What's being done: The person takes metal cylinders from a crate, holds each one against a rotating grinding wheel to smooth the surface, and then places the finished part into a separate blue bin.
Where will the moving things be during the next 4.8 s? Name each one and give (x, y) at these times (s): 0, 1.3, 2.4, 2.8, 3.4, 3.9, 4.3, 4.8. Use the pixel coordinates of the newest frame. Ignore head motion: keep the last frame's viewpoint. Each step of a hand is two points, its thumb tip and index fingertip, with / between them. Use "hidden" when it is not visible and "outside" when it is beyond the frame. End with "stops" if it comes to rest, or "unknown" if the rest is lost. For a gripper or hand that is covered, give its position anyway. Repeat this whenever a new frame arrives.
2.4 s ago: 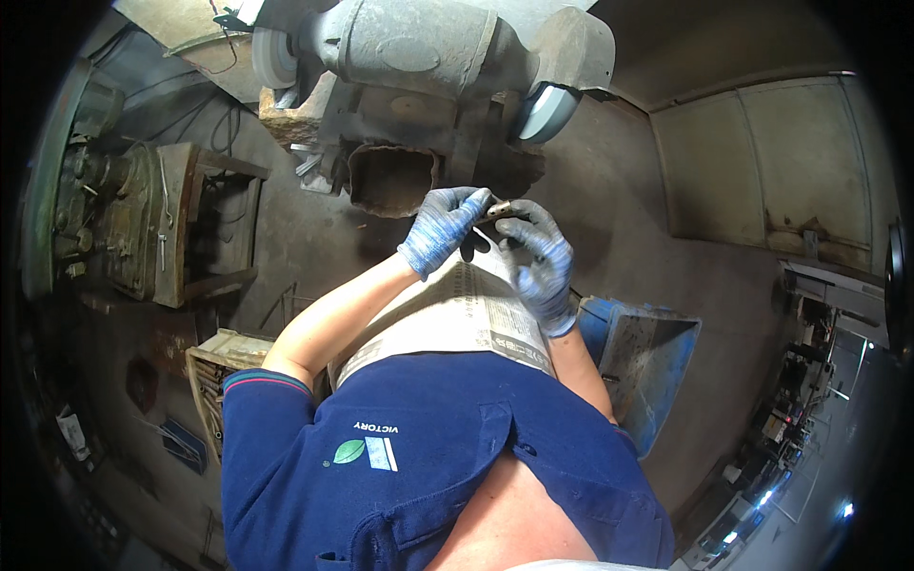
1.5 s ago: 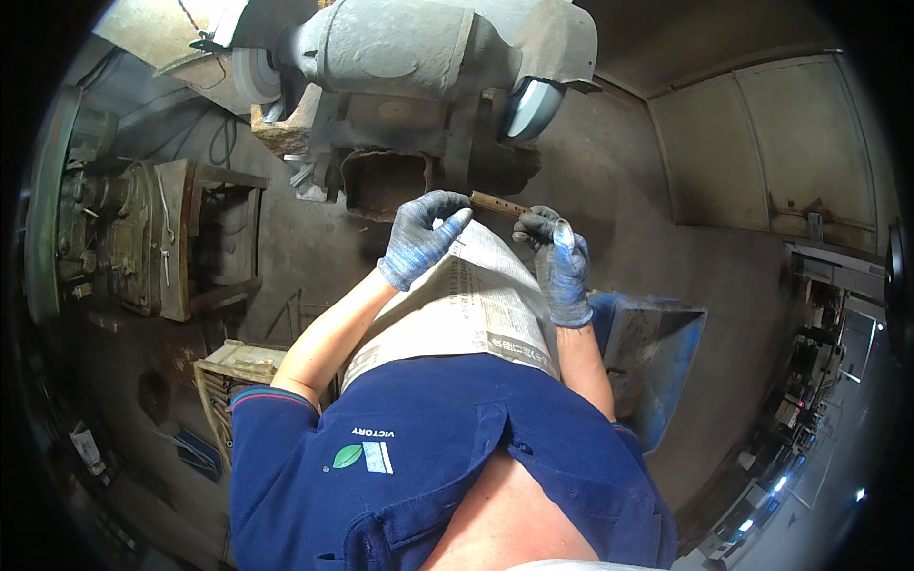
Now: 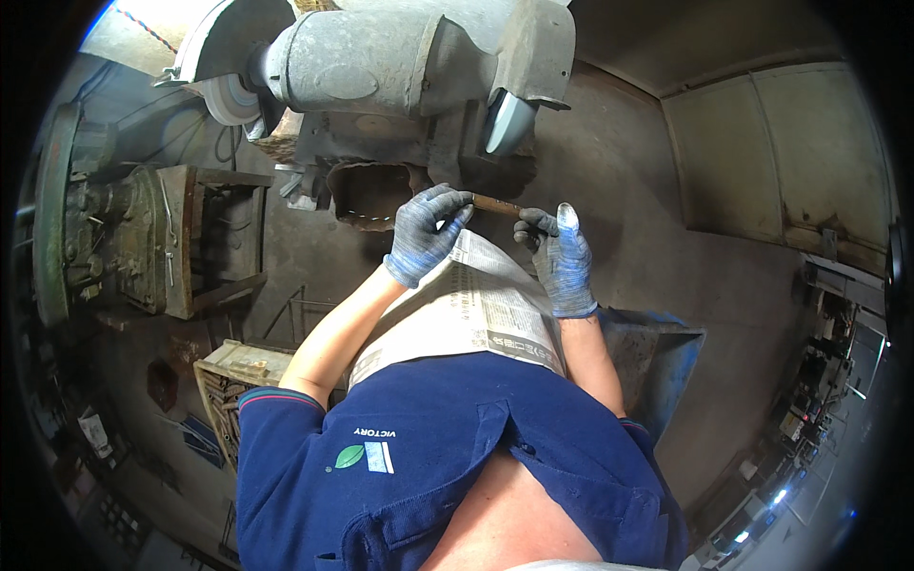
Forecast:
rusty metal cylinder with holes: (494, 206) (501, 176) (476, 159) (476, 159) (483, 160) (477, 185) (489, 188) (501, 168)
left hand: (468, 212)/(468, 198) (474, 176)/(474, 168) (452, 159)/(455, 156) (452, 160)/(455, 158) (461, 159)/(463, 159) (445, 192)/(448, 181) (453, 191)/(457, 181) (480, 166)/(482, 164)
right hand: (568, 207)/(529, 213) (528, 204)/(523, 191) (506, 184)/(500, 173) (514, 181)/(501, 174) (529, 177)/(509, 175) (512, 221)/(508, 199) (511, 235)/(518, 204) (538, 190)/(527, 182)

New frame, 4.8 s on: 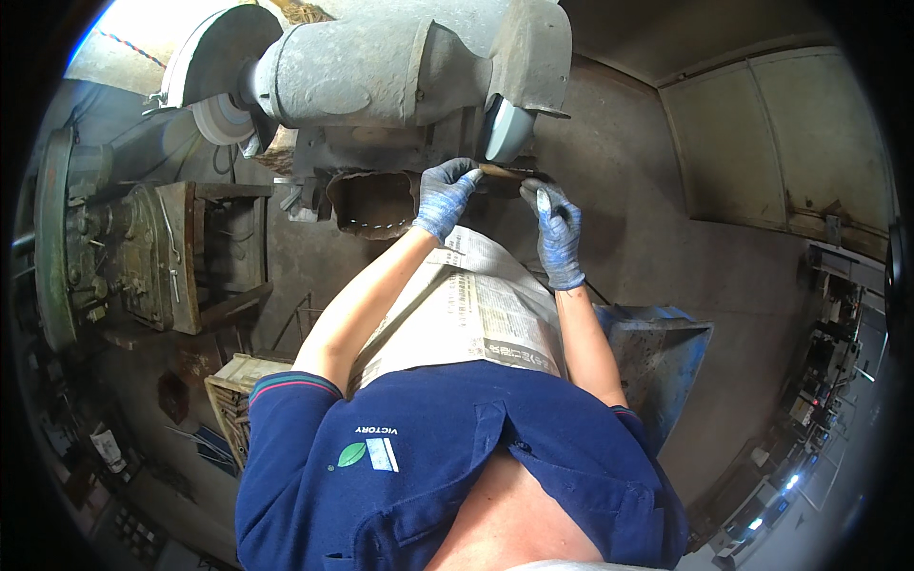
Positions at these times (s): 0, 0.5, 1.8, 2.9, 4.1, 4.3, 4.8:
rusty metal cylinder with holes: (501, 173) (488, 167) (488, 196) (506, 172) (502, 169) (490, 167) (479, 181)
left hand: (480, 171)/(482, 169) (467, 165)/(470, 165) (455, 180)/(457, 189) (483, 170)/(485, 170) (478, 163)/(481, 166) (467, 162)/(470, 165) (447, 187)/(449, 179)
right hand: (540, 193)/(528, 185) (526, 186)/(514, 181) (506, 253)/(516, 218) (544, 194)/(532, 184) (546, 186)/(527, 183) (534, 184)/(516, 179) (520, 211)/(505, 194)

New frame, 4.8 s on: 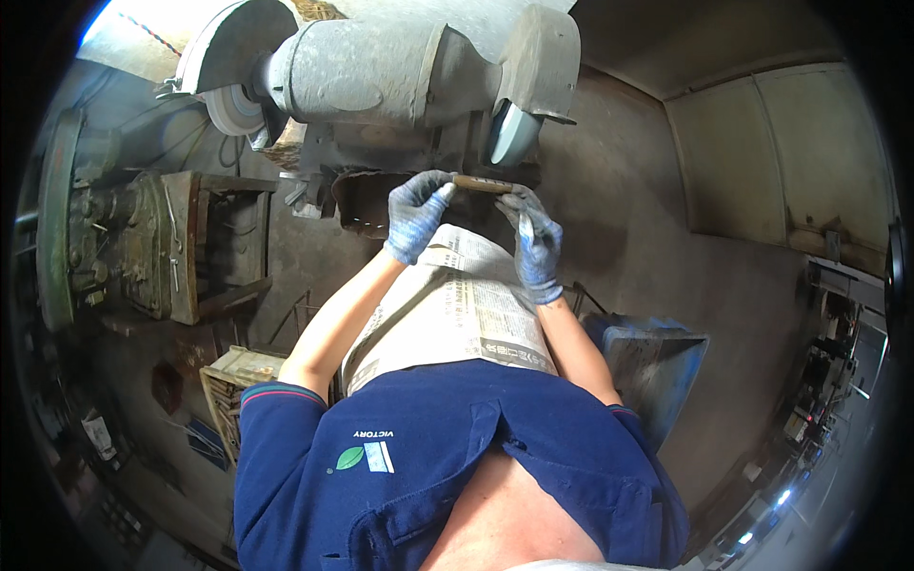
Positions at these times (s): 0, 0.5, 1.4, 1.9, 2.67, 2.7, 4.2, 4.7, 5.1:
rusty metal cylinder with holes: (483, 184) (527, 264) (653, 368) hidden hidden hidden hidden hidden hidden
rusty metal cylinder with holes: hidden hidden hidden hidden hidden hidden (492, 229) (500, 196) (503, 179)
left hand: (451, 189)/(453, 181) (487, 255)/(494, 240) (351, 264)/(354, 256) (192, 395)/(199, 390) (266, 422)/(260, 423) (263, 423)/(258, 424) (456, 223)/(459, 216) (466, 196)/(469, 189) (471, 180)/(475, 177)
right hand: (522, 214)/(508, 198) (524, 333)/(549, 293) (641, 402)/(655, 390) (718, 340)/(722, 329) (595, 261)/(588, 245) (595, 263)/(588, 247) (516, 260)/(514, 247) (528, 221)/(521, 208) (524, 208)/(524, 194)

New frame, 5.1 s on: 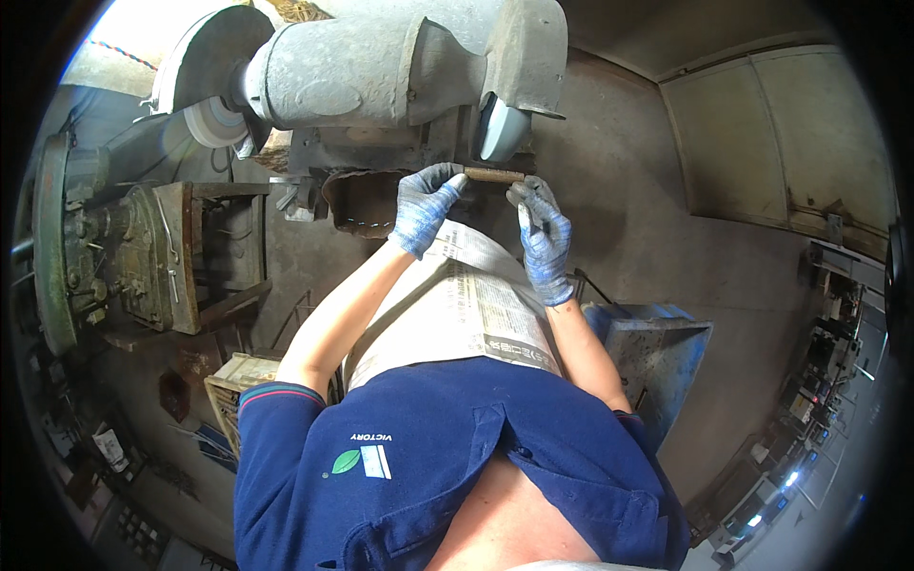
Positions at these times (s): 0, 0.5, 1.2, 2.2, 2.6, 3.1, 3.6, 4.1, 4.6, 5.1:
rusty metal cylinder with holes: (494, 176) (498, 171) (486, 169) (473, 201) (488, 205) (495, 198) (499, 174) (483, 166) stops
left hand: (462, 179)/(466, 175) (475, 170)/(478, 167) (462, 167)/(465, 166) (436, 189)/(442, 191) (454, 191)/(454, 199) (461, 193)/(466, 190) (477, 173)/(480, 170) (462, 164)/(465, 162) stops
right hand: (517, 205)/(516, 191) (531, 197)/(524, 184) (519, 189)/(511, 182) (485, 263)/(501, 222) (510, 257)/(517, 224) (512, 238)/(520, 215) (534, 195)/(528, 185) (520, 188)/(512, 179) (526, 182)/(509, 177) (531, 179)/(514, 178)

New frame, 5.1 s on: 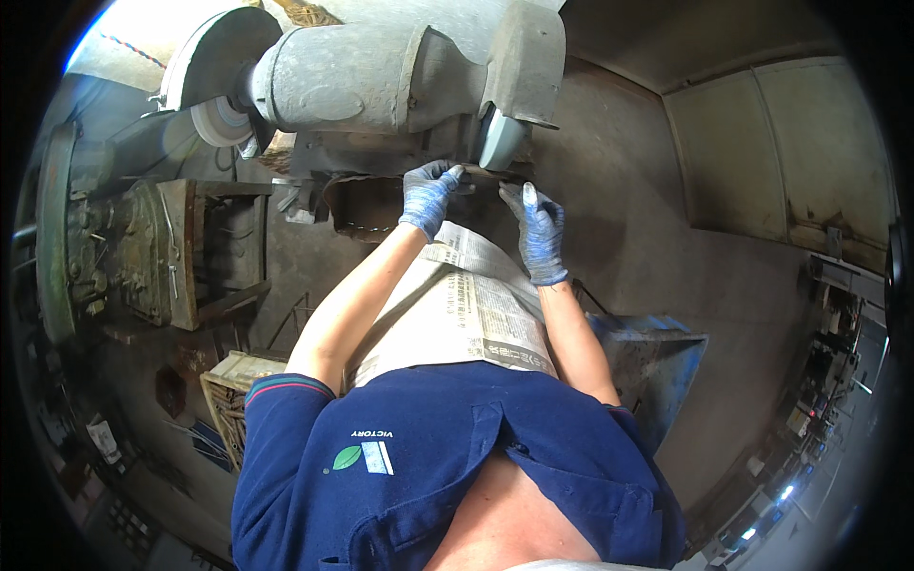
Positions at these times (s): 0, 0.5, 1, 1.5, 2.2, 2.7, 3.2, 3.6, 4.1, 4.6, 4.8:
rusty metal cylinder with holes: (483, 173) (461, 174) (480, 248) (572, 295) hidden hidden hidden hidden hidden hidden hidden
rusty metal cylinder with holes: hidden hidden hidden hidden hidden hidden (220, 414) (318, 291) (428, 265) (449, 228) (458, 224)
left hand: (462, 167)/(466, 169) (432, 173)/(437, 171) (442, 248)/(448, 232) (431, 258)/(436, 245) (217, 384)/(213, 377) (242, 403)/(236, 408) (226, 408)/(230, 409) (286, 288)/(301, 286) (393, 268)/(398, 255) (419, 226)/(423, 225) (429, 219)/(432, 222)
right hand: (528, 188)/(511, 187) (499, 201)/(487, 190) (486, 315)/(504, 271) (573, 351)/(599, 320) (688, 312)/(696, 299) (604, 242)/(599, 227) (587, 277)/(582, 264) (382, 370)/(359, 337) (455, 284)/(444, 277) (468, 271)/(475, 251) (469, 265)/(479, 241)

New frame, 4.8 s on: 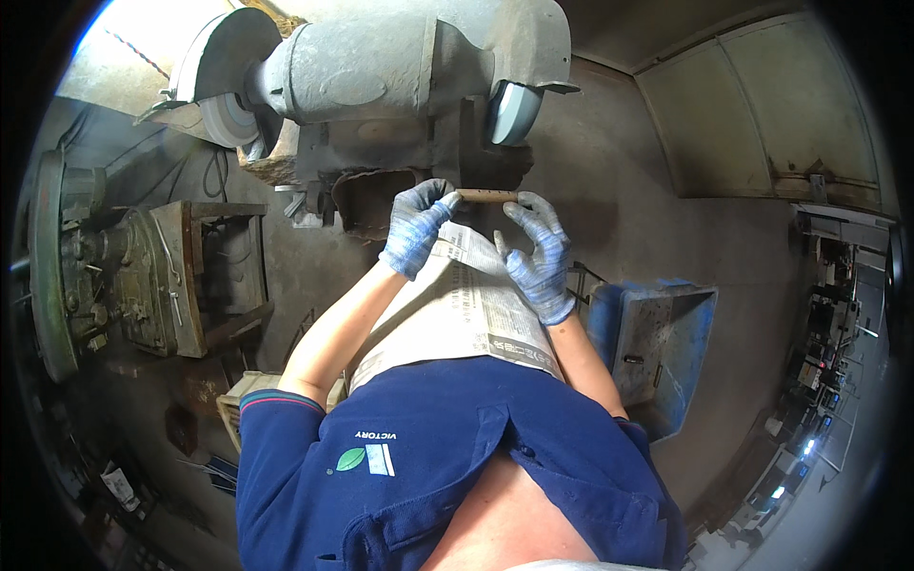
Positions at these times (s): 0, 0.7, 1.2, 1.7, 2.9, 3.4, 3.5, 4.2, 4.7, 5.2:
rusty metal cylinder with holes: (487, 196) (506, 160) (476, 152) (503, 158) (506, 191) (509, 176) (505, 175) (512, 159) (483, 152) (497, 155)
left hand: (458, 195)/(459, 198) (486, 160)/(487, 160) (455, 152)/(459, 152) (482, 152)/(484, 153) (473, 173)/(472, 188) (477, 179)/(478, 172) (476, 178)/(478, 172) (490, 161)/(492, 159) (461, 154)/(463, 152) (476, 153)/(480, 154)
right hand: (503, 232)/(509, 209) (531, 181)/(532, 168) (507, 172)/(502, 161) (533, 175)/(526, 170) (519, 253)/(532, 210) (538, 209)/(538, 188) (537, 205)/(535, 185) (543, 177)/(538, 167) (513, 171)/(508, 163) (531, 169)/(521, 167)

